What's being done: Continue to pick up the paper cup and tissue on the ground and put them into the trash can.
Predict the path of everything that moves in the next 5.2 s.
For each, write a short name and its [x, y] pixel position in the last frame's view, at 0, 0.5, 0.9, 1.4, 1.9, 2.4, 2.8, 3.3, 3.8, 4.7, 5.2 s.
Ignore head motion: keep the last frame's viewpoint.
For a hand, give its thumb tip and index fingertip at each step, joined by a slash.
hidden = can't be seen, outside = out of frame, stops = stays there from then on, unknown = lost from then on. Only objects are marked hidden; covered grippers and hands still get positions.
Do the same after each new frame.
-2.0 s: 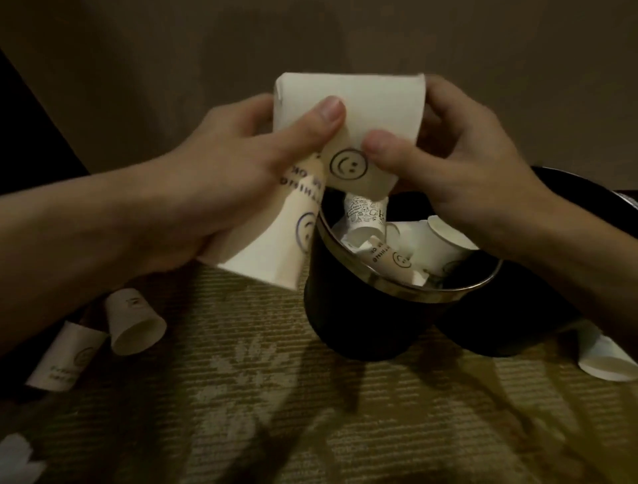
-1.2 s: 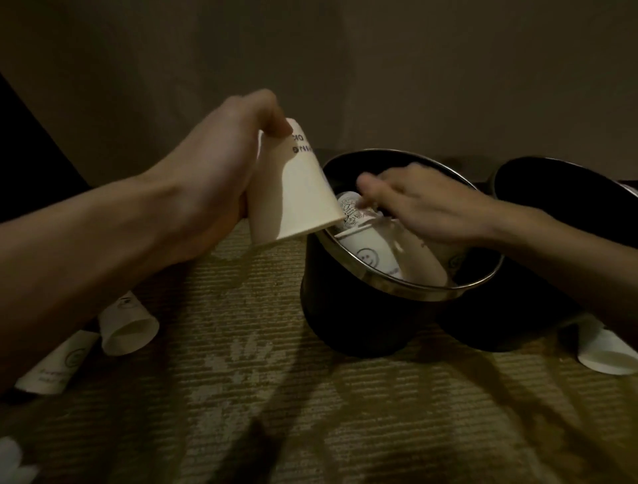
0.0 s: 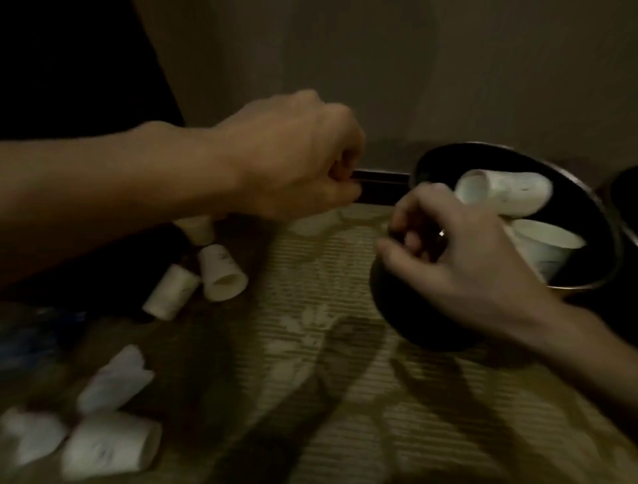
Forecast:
crumpled blue plastic wrapper: [40, 337] [40, 337] [39, 345] [63, 334] [100, 376] [71, 453] outside outside [67, 471] outside [104, 472]
white tissue: [116, 381] [116, 381] [116, 381] [116, 381] [116, 381] [116, 381] [116, 381] [99, 389] [59, 404] [93, 416] [111, 391]
paper cup with cartoon logo: [112, 445] [112, 445] [112, 445] [112, 445] [112, 445] [112, 445] [112, 445] [112, 445] [112, 445] [100, 446] [111, 422]
left hand: [371, 187]/[340, 183] outside outside outside outside outside outside outside/[4, 407] outside/[4, 452] [4, 465]/[39, 446] [53, 405]/[86, 422]
right hand: [373, 244]/[388, 232] outside outside outside/[26, 317] outside outside outside [80, 391]/[90, 352] [61, 397]/[68, 389] [89, 391]/[96, 411] [64, 405]/[120, 363]

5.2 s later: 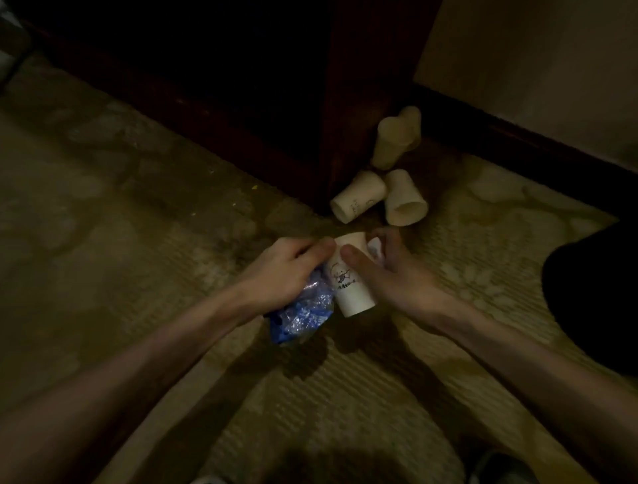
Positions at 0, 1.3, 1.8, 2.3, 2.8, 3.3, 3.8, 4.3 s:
crumpled blue plastic wrapper: [302, 311] outside outside outside outside stops
white tissue: [375, 248] outside outside stops
paper cup with cartoon logo: [350, 274] outside hidden hidden hidden hidden hidden hidden
paper cup with printed text: [358, 197] [358, 197] [358, 197] [358, 197] [358, 197] [358, 197] [381, 202] [375, 220]
left hand: [331, 238]/[338, 264] outside outside outside outside [380, 191]/[372, 154] [390, 194]/[385, 185] [391, 182]/[378, 196]
right hand: [342, 241]/[362, 232] outside outside outside outside [436, 193]/[444, 189] [418, 182]/[424, 196] [420, 213]/[420, 212]

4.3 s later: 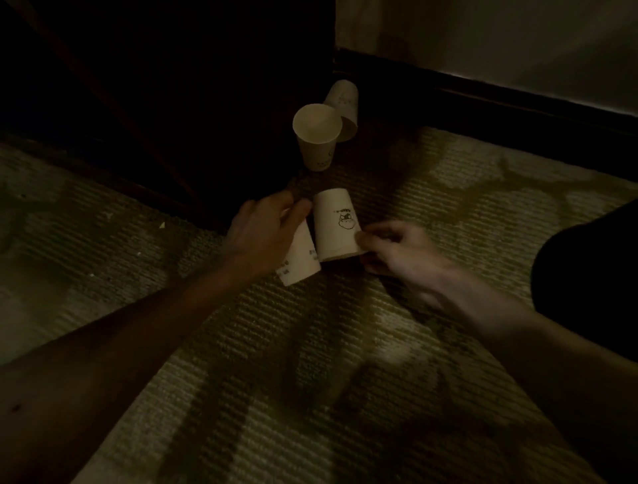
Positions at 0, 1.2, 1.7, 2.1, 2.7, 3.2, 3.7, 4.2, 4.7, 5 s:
paper cup with printed text: [297, 254] [525, 201] outside outside outside outside outside outside outside outside
paper cup with cartoon logo: [337, 225] outside hidden hidden hidden hidden outside outside outside hidden

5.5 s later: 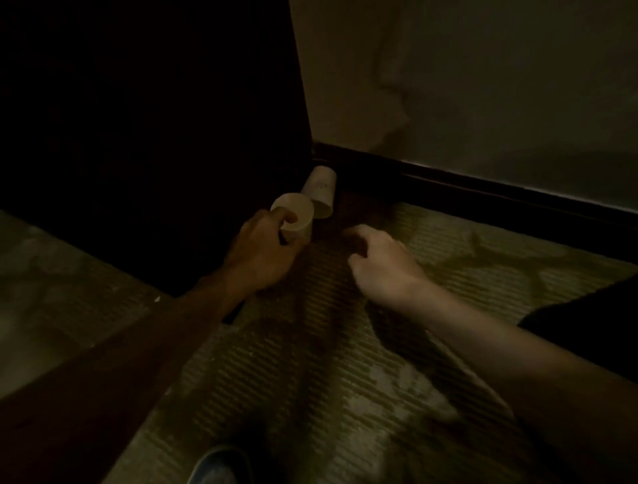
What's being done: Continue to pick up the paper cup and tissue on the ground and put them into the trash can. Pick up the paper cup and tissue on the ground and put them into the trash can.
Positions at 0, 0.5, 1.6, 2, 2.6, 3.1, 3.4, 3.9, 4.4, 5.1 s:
white paper cup: [320, 191] [319, 192] hidden outside outside outside outside outside hidden hidden
left hand: [306, 234]/[295, 211] [300, 232]/[302, 235] unknown
right hand: [349, 252]/[340, 223] [325, 226]/[325, 203] unknown

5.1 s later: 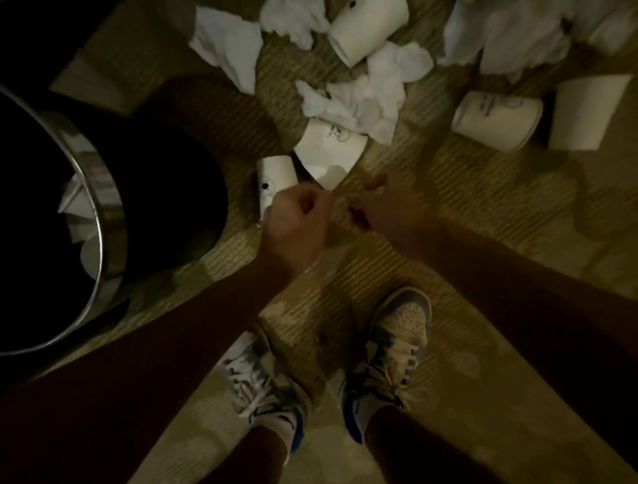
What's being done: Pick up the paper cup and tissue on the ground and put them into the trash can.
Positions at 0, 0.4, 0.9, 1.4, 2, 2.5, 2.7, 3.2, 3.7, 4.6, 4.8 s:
small red wrapper: hidden hidden hidden hidden hidden outside [50, 238] outside hidden hidden hidden
paper cup with black dot logo: [276, 183] [281, 177] [290, 192] [212, 203] [97, 216] hidden hidden hidden hidden hidden hidden
flattened paper cup: [331, 152] [327, 152] [326, 160] [183, 55] outside [4, 293] [48, 288] outside hidden hidden hidden
large crumpled tissue: [367, 95] [367, 95] [367, 95] [367, 95] [367, 95] [367, 95] [367, 95] [367, 95] [366, 105] [330, 134] [301, 116]
left hand: [328, 191]/[337, 203] [299, 178]/[261, 147] [306, 190]/[276, 169] [246, 207]/[178, 132] [110, 256]/[98, 209] [35, 257]/[24, 233] [68, 254]/[67, 233] outside [336, 82]/[325, 53] [278, 60]/[300, 75] [221, 47]/[272, 69]
right hand: [353, 200]/[360, 205] [334, 162]/[342, 177] [341, 167]/[350, 188] [242, 76]/[276, 118] outside/[15, 192] [3, 274]/[19, 236] [52, 288]/[67, 248] outside [371, 91]/[375, 67] [294, 56]/[280, 95] [290, 6]/[274, 28]

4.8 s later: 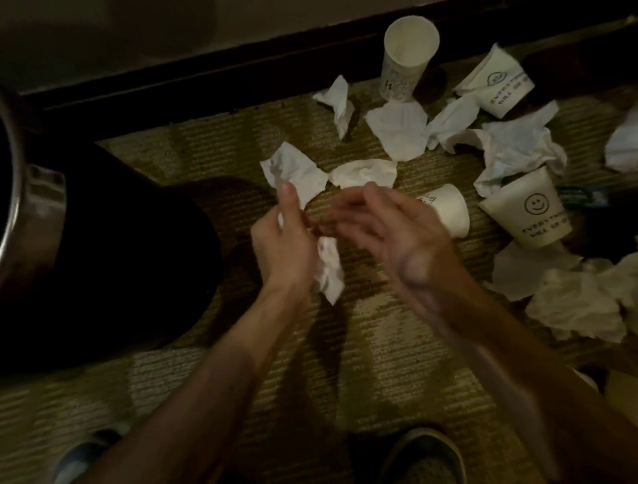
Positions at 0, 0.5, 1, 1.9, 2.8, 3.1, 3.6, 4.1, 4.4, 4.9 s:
large crumpled tissue: [327, 267] [339, 210] [310, 235] [279, 239] [308, 178] [314, 164] [341, 181] [355, 188] [366, 167] [422, 153]
crumpled white tissue: [363, 174] [363, 174] [351, 181] hidden hidden hidden hidden hidden hidden hidden
crumpled white tissue: [295, 172] [295, 172] [295, 172] [291, 185] hidden hidden hidden hidden hidden hidden
flat white tissue: [399, 129] [399, 129] [399, 129] [399, 129] [399, 129] [399, 129] [391, 120] [360, 153] [383, 139] hidden
left hand: [282, 183]/[320, 221] [326, 184]/[356, 193] [275, 178]/[314, 201] [233, 180]/[259, 200] [298, 156]/[297, 145] [326, 131]/[336, 148] [344, 149]/[346, 156] [347, 119]/[360, 138] [386, 151]/[385, 159] [478, 95]/[431, 175]
right hand: [362, 186]/[339, 194] [322, 214]/[314, 214] [342, 192]/[350, 201] [280, 186]/[289, 211] [328, 97]/[327, 130] [325, 147]/[313, 184] [375, 156]/[380, 155] [363, 130]/[351, 170] [422, 126]/[411, 125] [438, 147]/[425, 149]

